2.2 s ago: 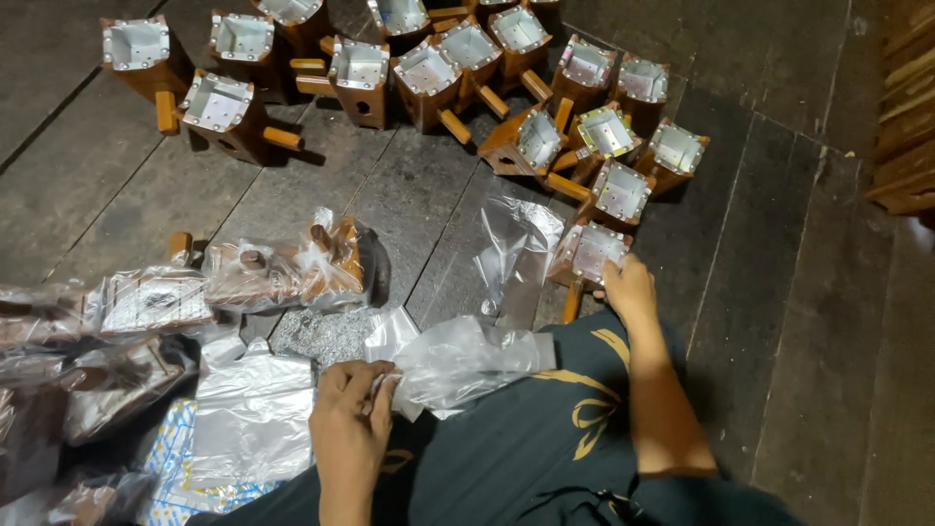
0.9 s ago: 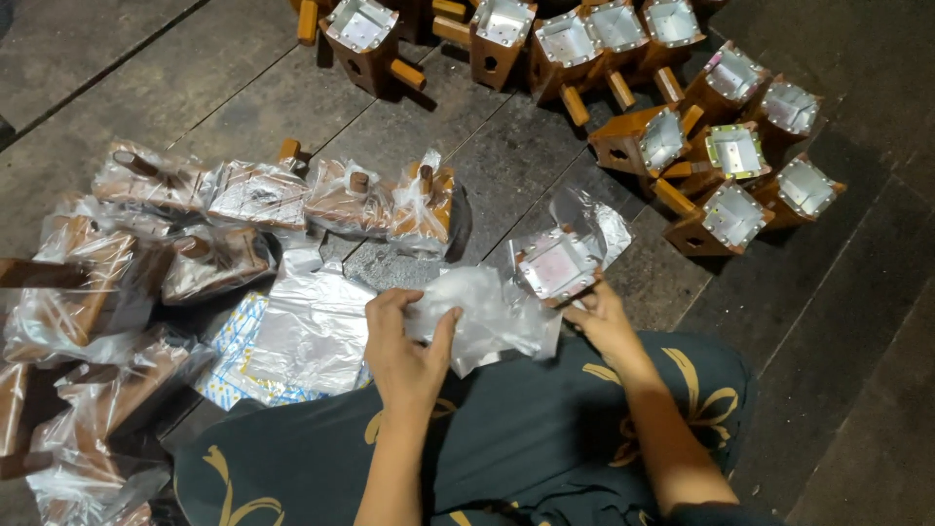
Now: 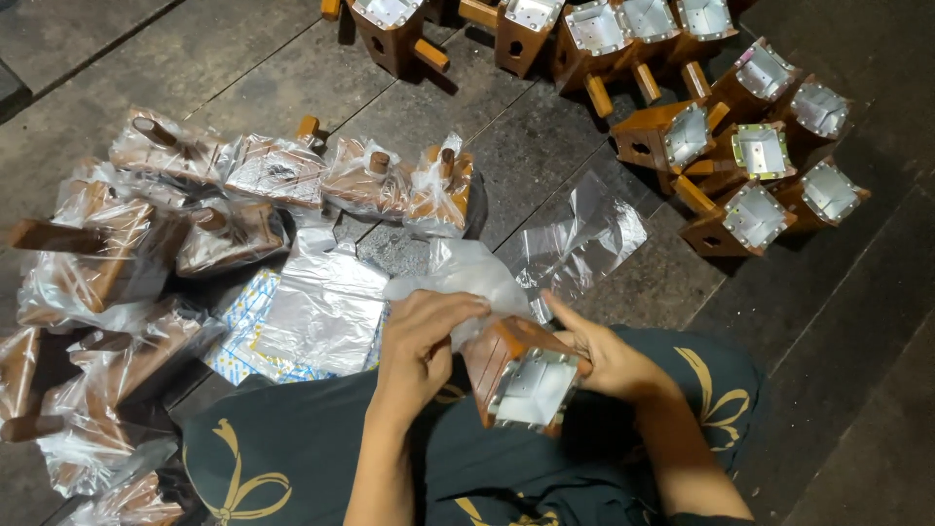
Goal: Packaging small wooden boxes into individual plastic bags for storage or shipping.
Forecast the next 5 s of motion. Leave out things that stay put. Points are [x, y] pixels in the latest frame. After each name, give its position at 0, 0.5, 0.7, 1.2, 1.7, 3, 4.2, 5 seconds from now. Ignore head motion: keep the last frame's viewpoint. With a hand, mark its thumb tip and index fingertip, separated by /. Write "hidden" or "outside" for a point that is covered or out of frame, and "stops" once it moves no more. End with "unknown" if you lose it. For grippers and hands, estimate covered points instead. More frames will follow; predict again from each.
wooden box with handle and metal top: [520, 374] [521, 353] [522, 336] [523, 310] [515, 306] [526, 306] [551, 302] [543, 297]
thin clear plastic bag: [467, 281] [477, 280] [476, 286] [504, 288] [510, 291] [524, 298] [548, 301] [543, 297]
left hand: [447, 317]/[490, 308] [439, 304]/[448, 272] [447, 327]/[471, 280] [465, 350]/[504, 311] [481, 338]/[509, 322] [499, 325]/[509, 337] [546, 318]/[545, 319] [507, 305]/[527, 311]
right hand: [563, 392]/[543, 288] [560, 380]/[534, 305] [554, 373]/[544, 298] [548, 339]/[562, 282] [545, 331]/[566, 280] [534, 327]/[552, 268] [578, 291]/[575, 287] [580, 285]/[580, 287]

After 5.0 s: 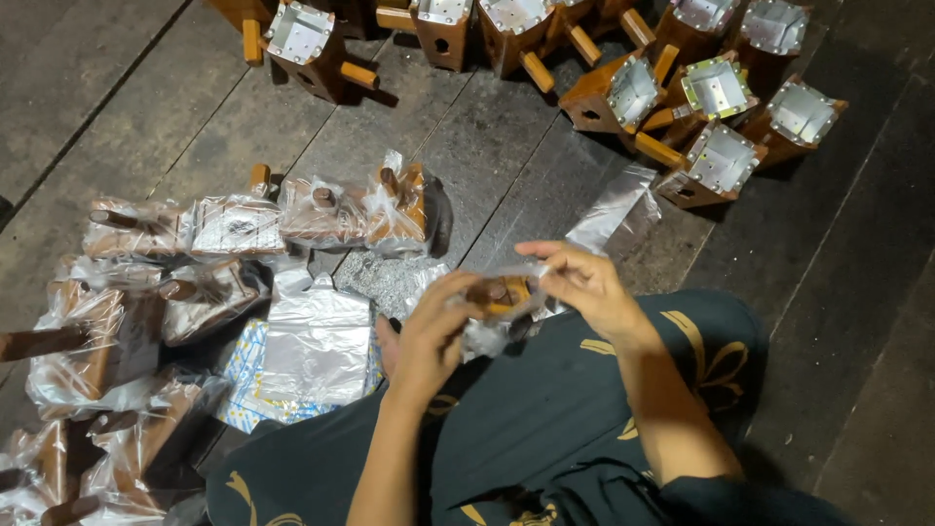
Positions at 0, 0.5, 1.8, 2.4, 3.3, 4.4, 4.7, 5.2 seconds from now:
wooden box with handle and metal top: [500, 300] [497, 300] [501, 313] [502, 316] [493, 322] [475, 322] [482, 322] [492, 320]
thin clear plastic bag: [500, 300] [493, 297] [494, 304] [496, 309] [488, 316] [474, 318] [479, 317] [489, 313]
left hand: [466, 315]/[484, 317] [447, 290]/[460, 285] [481, 286]/[459, 254] [473, 296]/[453, 268] [472, 293]/[474, 279] [444, 324]/[440, 326] [447, 301]/[451, 305] [476, 293]/[464, 281]
right hand: [534, 279]/[535, 280] [521, 249]/[514, 249] [470, 275]/[460, 258] [477, 287]/[473, 292] [487, 297]/[475, 295] [518, 295]/[514, 295] [493, 274]/[493, 276] [482, 266]/[478, 281]

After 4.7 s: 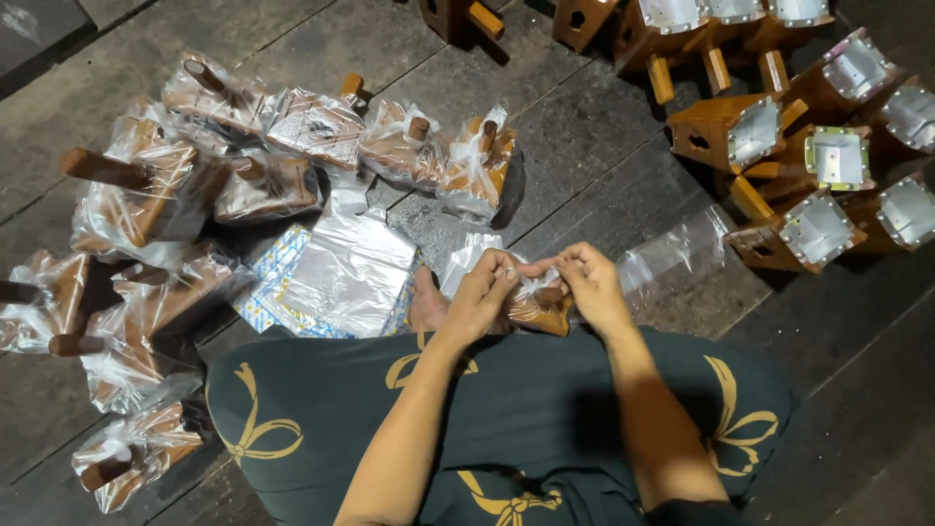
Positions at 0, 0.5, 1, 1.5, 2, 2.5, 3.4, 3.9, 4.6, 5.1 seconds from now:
wooden box with handle and metal top: [536, 302] [553, 302] [551, 298] [547, 303] [545, 306] [543, 303] outside outside [45, 308] [167, 280]
thin clear plastic bag: [535, 297] [552, 293] [549, 288] [544, 296] [542, 298] [540, 296] outside outside [41, 308] [173, 278]
thin clear plastic bag: [673, 254] [673, 254] [673, 254] [673, 254] [673, 254] [673, 254] [673, 254] [673, 254] [673, 254] [654, 262]
left hand: [517, 269]/[519, 274] [542, 272]/[534, 256] [528, 275]/[531, 240] [523, 273]/[519, 249] [525, 273]/[525, 253] [517, 275]/[518, 252] [252, 310]/[233, 297] outside unknown
right hand: [558, 261]/[556, 263] [551, 248]/[541, 262] [544, 261]/[546, 235] [543, 272]/[535, 277] [544, 274]/[533, 275] [564, 272]/[551, 271] [594, 249]/[596, 234] [590, 253]/[591, 239] [617, 258]/[632, 245] [588, 275]/[594, 270]

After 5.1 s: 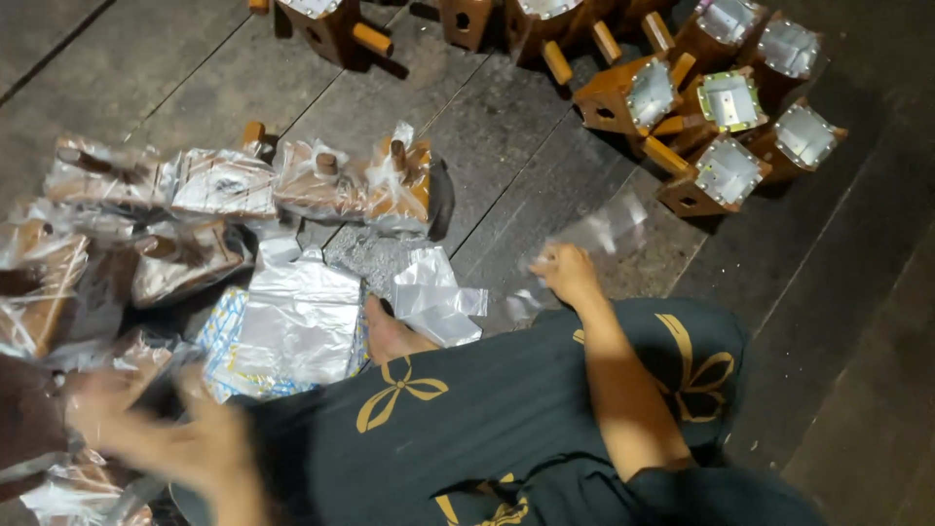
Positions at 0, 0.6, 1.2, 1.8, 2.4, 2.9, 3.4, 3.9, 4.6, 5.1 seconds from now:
thin clear plastic bag: [592, 241] [512, 271] [513, 300] [506, 302] [524, 265] [455, 280] [468, 292] [515, 287] [513, 279] [489, 286]
wooden box with handle and metal top: [714, 178] [714, 178] [714, 178] [714, 178] [714, 178] [714, 178] [714, 178] [729, 180] [676, 195] [625, 207]
left hand: [209, 372]/[141, 367] [479, 288]/[484, 288] [507, 321]/[493, 296] [448, 289]/[457, 315] [468, 299]/[458, 302] [373, 303]/[361, 304] [423, 313]/[432, 305] [469, 325]/[465, 330] [433, 320]/[437, 307] [410, 316]/[413, 311]
right hand: [535, 268]/[539, 262] [507, 315]/[510, 229] [509, 274]/[514, 268] [477, 303]/[492, 296] [481, 297]/[482, 301] [535, 256]/[537, 257] [514, 278]/[512, 297] [710, 188]/[759, 194] [720, 209]/[747, 175] [659, 241]/[686, 216]

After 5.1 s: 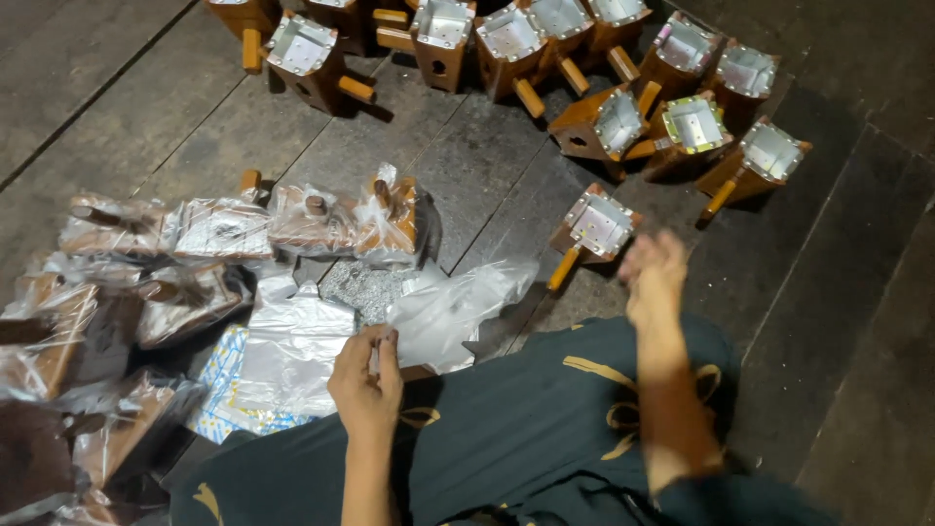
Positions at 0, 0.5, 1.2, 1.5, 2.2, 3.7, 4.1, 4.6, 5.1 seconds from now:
thin clear plastic bag: [456, 307] [487, 313] [449, 336] [448, 328] [421, 315] [452, 328] [470, 333] [476, 319] [464, 320]
wooden box with handle and metal top: [598, 226] [596, 225] [551, 332] [502, 404] [492, 365] [463, 328] [477, 331] stops
left hand: [385, 340]/[389, 335] [423, 347]/[432, 351] [425, 343]/[413, 345] [418, 349]/[413, 342] [401, 359]/[409, 352] [429, 345]/[440, 347] [446, 368]/[445, 372] [435, 335]/[434, 342] [415, 296]/[419, 301]
right hand: [632, 257]/[657, 231] [564, 264]/[575, 264] [546, 369]/[551, 317] [531, 442]/[510, 317] [499, 383]/[471, 312] [476, 338]/[481, 281] [534, 332]/[544, 324] [535, 274]/[525, 271] [487, 294]/[483, 283]

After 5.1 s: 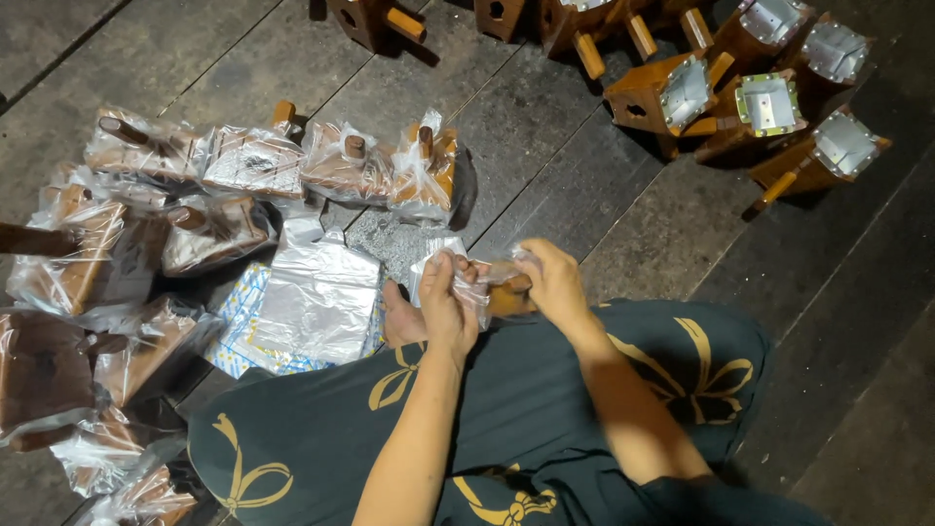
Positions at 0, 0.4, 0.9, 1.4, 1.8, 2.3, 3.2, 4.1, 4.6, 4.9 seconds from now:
thin clear plastic bag: [494, 285] [509, 282] [506, 284] [504, 293] [497, 303] [503, 299] [508, 287] stops
wooden box with handle and metal top: [503, 291] [515, 294] [510, 297] [509, 302] [502, 312] [507, 309] [513, 296] stops
left hand: [447, 254]/[451, 260] [493, 263]/[494, 240] [491, 272]/[476, 245] [484, 272]/[479, 251] [482, 281]/[479, 246] [472, 271]/[469, 231] [470, 271]/[468, 264] [490, 275]/[459, 221] [493, 268]/[462, 228] [503, 271]/[480, 232]
right hand: [520, 261]/[517, 249] [494, 246]/[498, 266] [512, 252]/[503, 251] [520, 265]/[495, 271] [507, 279]/[492, 265] [519, 266]/[507, 270] [528, 250]/[521, 250] [520, 254]/[512, 236] [538, 268]/[522, 251] [520, 266]/[522, 256]

